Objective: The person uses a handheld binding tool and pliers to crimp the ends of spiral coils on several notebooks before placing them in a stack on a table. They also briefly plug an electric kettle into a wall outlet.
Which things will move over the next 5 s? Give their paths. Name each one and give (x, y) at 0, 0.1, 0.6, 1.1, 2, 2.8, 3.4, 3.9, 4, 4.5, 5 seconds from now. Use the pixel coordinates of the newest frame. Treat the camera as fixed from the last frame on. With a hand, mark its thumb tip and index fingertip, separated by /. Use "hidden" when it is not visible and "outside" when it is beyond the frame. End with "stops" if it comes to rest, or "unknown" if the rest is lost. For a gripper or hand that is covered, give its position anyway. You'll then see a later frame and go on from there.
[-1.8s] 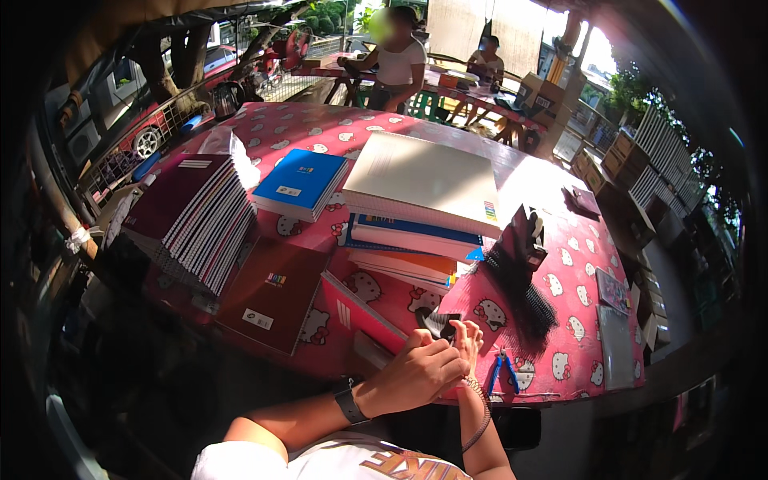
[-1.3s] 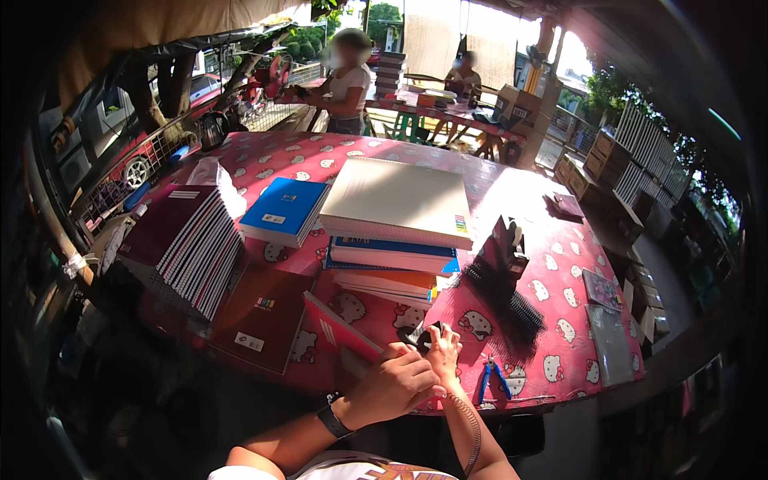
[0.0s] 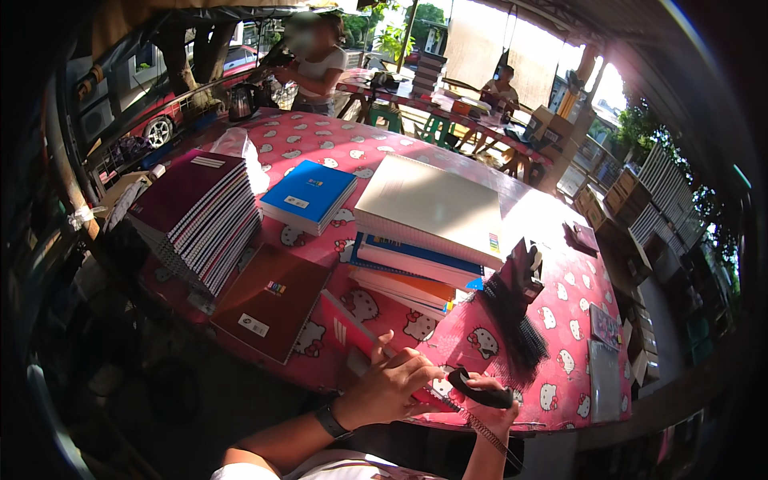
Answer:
pink spiral notebook: (366, 347) (356, 341) (376, 360) (385, 364) (385, 361) (394, 357) (399, 364) (399, 367) (405, 368) (428, 352) (431, 355)
black handheld binding tool: (478, 389) (453, 392) (445, 374) (455, 369) (427, 350) (435, 327) (397, 313) (400, 313) (426, 325) hidden hidden
left hand: (436, 401)/(431, 383) (424, 399)/(419, 381) (416, 395)/(421, 343) (405, 385)/(408, 327) (350, 316)/(343, 278) (354, 318)/(340, 280) (348, 314)/(341, 285) (351, 326)/(348, 295) (359, 347)/(360, 318) (384, 371)/(373, 355) (374, 361)/(369, 345)
right hand: (519, 405)/(467, 381) (492, 409)/(453, 389) (454, 391)/(442, 373) (460, 381)/(440, 366) (445, 368)/(426, 348) (453, 329)/(416, 318) (406, 322)/(397, 317) (402, 324)/(400, 316) (422, 339)/(427, 323) (471, 400)/(494, 376) (481, 404)/(503, 392)

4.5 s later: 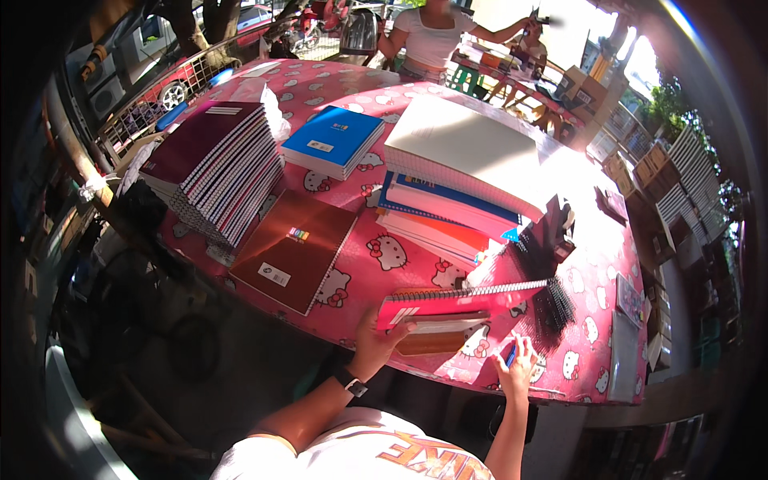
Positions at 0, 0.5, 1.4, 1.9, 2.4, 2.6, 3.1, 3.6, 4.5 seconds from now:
pink spiral notebook: (456, 305) (459, 310) (459, 314) (449, 314) (276, 149) (278, 188) (265, 285) (294, 247) (313, 241)
blue-handled pliers: (512, 354) (515, 358) (406, 358) (454, 383) (524, 334) (524, 338) (523, 347) stops
left hand: (409, 324)/(398, 306) (399, 312)/(394, 295) (399, 313)/(390, 313) (394, 305)/(391, 293) (177, 209)/(186, 190) (204, 191)/(222, 168) (236, 188)/(258, 170) (185, 251)/(193, 224) (343, 300)/(333, 274)
right hand: (494, 359)/(519, 335) (503, 365)/(526, 354) (408, 379)/(425, 346) (449, 390)/(464, 357) (520, 339)/(537, 326) (512, 312)/(520, 298) (321, 273)/(329, 259) (328, 249)/(332, 241) (556, 366)/(557, 363)

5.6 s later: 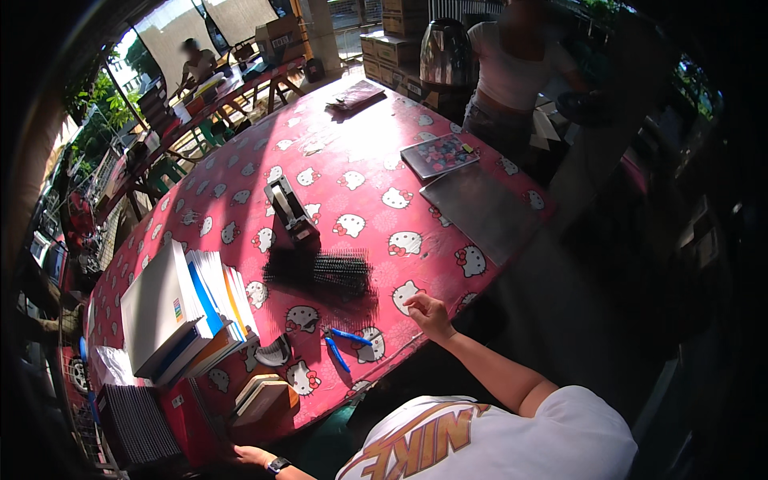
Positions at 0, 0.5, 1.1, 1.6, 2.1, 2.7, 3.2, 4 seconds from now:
steel electric kettle: (448, 56) (448, 56) (448, 56) (380, 186) (366, 185) (381, 192) (398, 210) (424, 352)
round black kettle base: (584, 108) (584, 108) (584, 108) (509, 192) (519, 191) (515, 207) (513, 212) (552, 121)
left hand: (226, 445)/(218, 447) (291, 296)/(287, 288) (388, 92)/(390, 89) (423, 144)/(416, 145) (379, 151)/(390, 150) (413, 161)/(414, 163) (426, 230)/(424, 227) (443, 422)/(403, 415)
right hand: (405, 308)/(403, 306) (494, 265)/(491, 260) (521, 203)/(516, 197) (547, 185)/(544, 181) (556, 170)/(530, 159) (528, 201)/(530, 183) (529, 206)/(536, 196) (582, 128)/(592, 121)

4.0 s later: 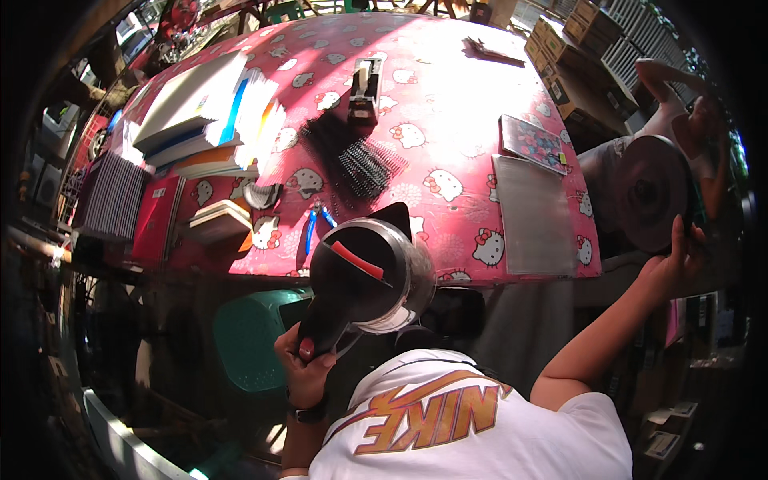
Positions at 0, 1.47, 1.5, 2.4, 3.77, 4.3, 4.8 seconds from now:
steel electric kettle: (370, 278) (138, 427) (139, 422) (175, 346) (193, 311) stops
round black kettle base: (654, 194) (180, 328) (186, 325) (214, 310) hidden hidden hidden
left hand: (334, 359)/(309, 322) (149, 455)/(156, 453) (148, 449)/(155, 448) (173, 367)/(180, 367) (206, 318)/(206, 319) (206, 320)/(206, 320) (181, 316)/(186, 313)
right hand: (677, 220)/(689, 225) (174, 312)/(176, 304) (180, 310)/(183, 302) (223, 305)/(227, 300) (190, 297)/(191, 298) (191, 301)/(191, 299) (255, 278)/(260, 273)

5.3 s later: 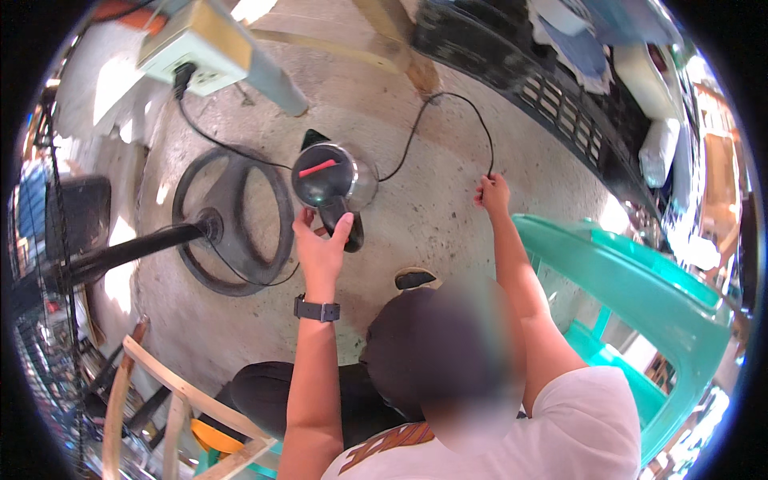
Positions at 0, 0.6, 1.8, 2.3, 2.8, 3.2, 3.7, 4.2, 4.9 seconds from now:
steel electric kettle: (334, 181) (336, 179) (355, 177) (355, 184) (355, 184) (355, 184) (355, 184) (355, 184) (360, 181)
black power plug with cord: (490, 180) (483, 147) (312, 65) (241, 107) (175, 173) (181, 153) (208, 94) (210, 97) (203, 89)
left hand: (353, 214)/(313, 204) (317, 199)/(315, 219) (430, 202)/(412, 205) (370, 217)/(365, 211) (207, 158)/(215, 137) (206, 145)/(204, 140) (237, 91)/(245, 97) (239, 91)/(248, 99) (214, 90)/(225, 95)
right hand: (487, 182)/(491, 181) (482, 150)/(475, 130) (326, 72)/(335, 66) (256, 111)/(248, 103) (211, 160)/(210, 156) (254, 154)/(258, 135) (354, 123)/(347, 115) (375, 119)/(367, 114) (418, 212)/(413, 179)

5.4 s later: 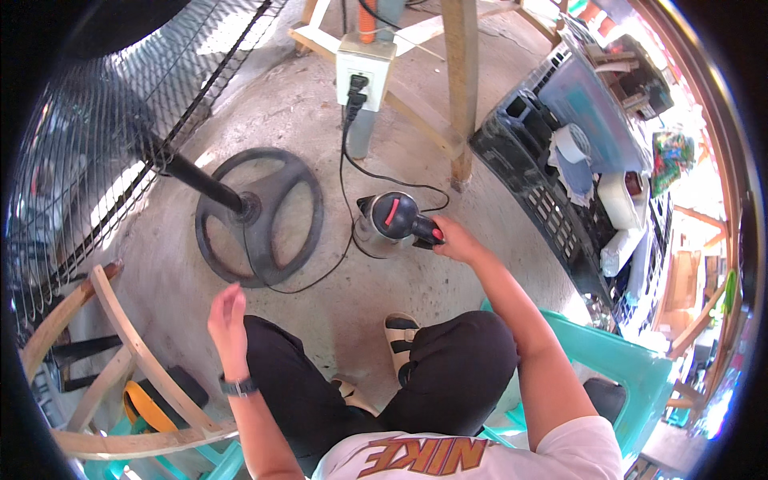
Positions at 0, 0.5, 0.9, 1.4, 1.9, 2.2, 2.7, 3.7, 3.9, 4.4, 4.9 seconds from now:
left hand: (241, 296)/(238, 287) (244, 339)/(235, 329) (245, 332)/(237, 323) (293, 382)/(277, 355) (353, 455)/(338, 426) outside outside outside outside outside (582, 458)/(571, 452)
right hand: (436, 252)/(429, 226) (436, 266)/(441, 233) (444, 263)/(440, 228) (446, 255)/(450, 251) (435, 453)/(433, 438) outside outside outside outside (673, 438)/(674, 436) (714, 381)/(715, 375)

